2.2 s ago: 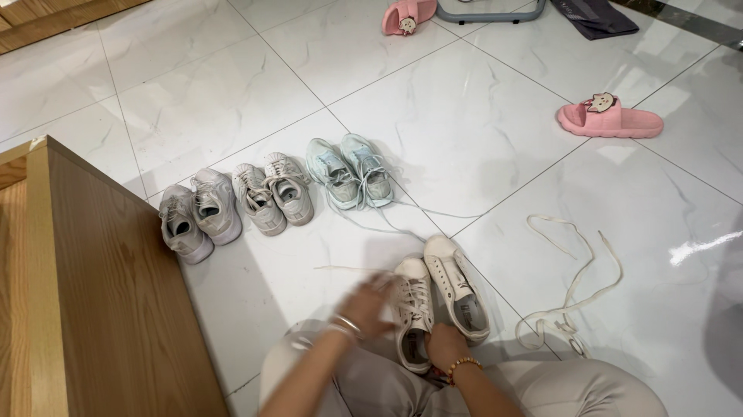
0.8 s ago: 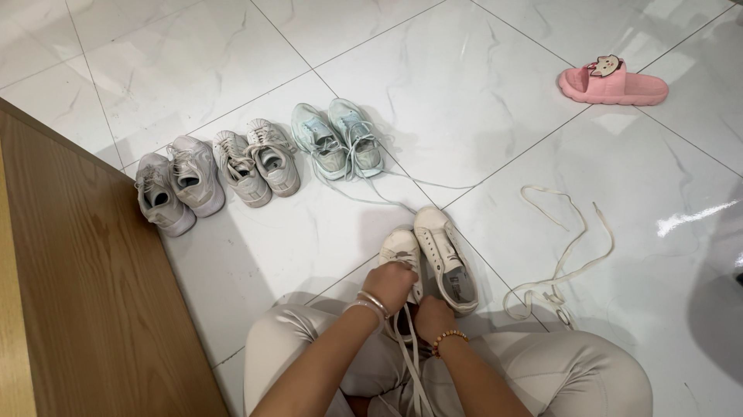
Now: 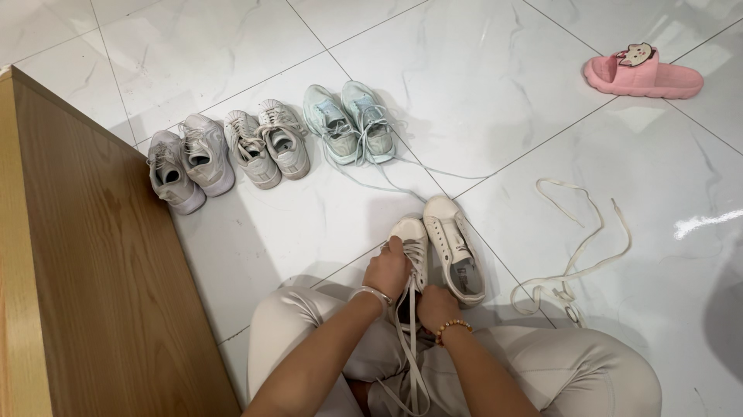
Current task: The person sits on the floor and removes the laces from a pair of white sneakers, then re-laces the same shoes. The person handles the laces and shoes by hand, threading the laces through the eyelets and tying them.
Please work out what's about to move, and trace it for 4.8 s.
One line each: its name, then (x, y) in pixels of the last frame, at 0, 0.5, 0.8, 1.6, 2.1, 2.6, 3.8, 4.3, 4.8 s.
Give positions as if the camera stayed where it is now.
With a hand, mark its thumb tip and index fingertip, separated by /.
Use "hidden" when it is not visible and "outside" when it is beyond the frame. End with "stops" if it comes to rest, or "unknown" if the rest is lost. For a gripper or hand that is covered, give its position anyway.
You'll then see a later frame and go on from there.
white shoelace: (412, 272) (412, 272) (415, 269) (423, 263) (415, 266) (404, 264) (418, 263) (414, 258) (421, 257)
left hand: (407, 259)/(396, 250) (404, 281)/(400, 269) (402, 283)/(396, 273) (397, 282)/(392, 275) (405, 271)/(400, 261) (323, 234)/(320, 227) (410, 271)/(412, 266) (415, 301)/(412, 278) (396, 294)/(389, 281)
right hand: (423, 300)/(427, 307) (422, 282)/(427, 274) (433, 272)/(436, 273) (524, 225)/(529, 229) (419, 299)/(434, 301) (428, 303)/(432, 308) (432, 295)/(429, 294) (422, 265)/(424, 265) (447, 237)/(447, 230)

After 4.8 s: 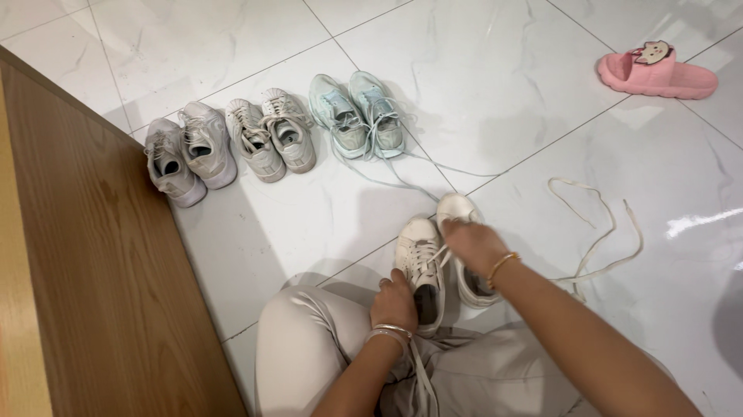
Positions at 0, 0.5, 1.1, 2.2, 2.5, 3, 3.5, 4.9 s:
left hand: (405, 295)/(397, 281) (406, 297)/(398, 283) (423, 287)/(403, 261) (418, 266)/(418, 255) (401, 250)/(405, 240) (375, 220)/(372, 220) (363, 221)/(361, 224) (414, 297)/(407, 285)
right hand: (458, 238)/(459, 231) (516, 200)/(517, 198) (506, 320)/(506, 302) (443, 304)/(444, 305) (442, 303)/(443, 305) (445, 303)/(445, 305) (438, 301)/(444, 305) (434, 273)/(434, 273)

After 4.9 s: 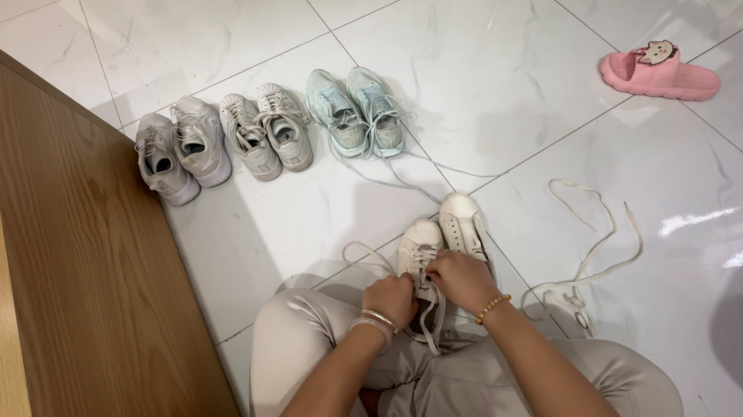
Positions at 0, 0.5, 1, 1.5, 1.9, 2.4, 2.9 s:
left hand: (411, 302)/(404, 290) (408, 308)/(396, 281) (403, 304)/(395, 289) (405, 303)/(395, 289) (408, 292)/(413, 262) (416, 271)/(419, 261) (366, 246)/(374, 244)
right hand: (431, 278)/(431, 277) (435, 287)/(438, 289) (431, 289)/(427, 288) (562, 207)/(550, 200) (461, 279)/(455, 263) (438, 305)/(436, 273) (434, 307)/(436, 278)

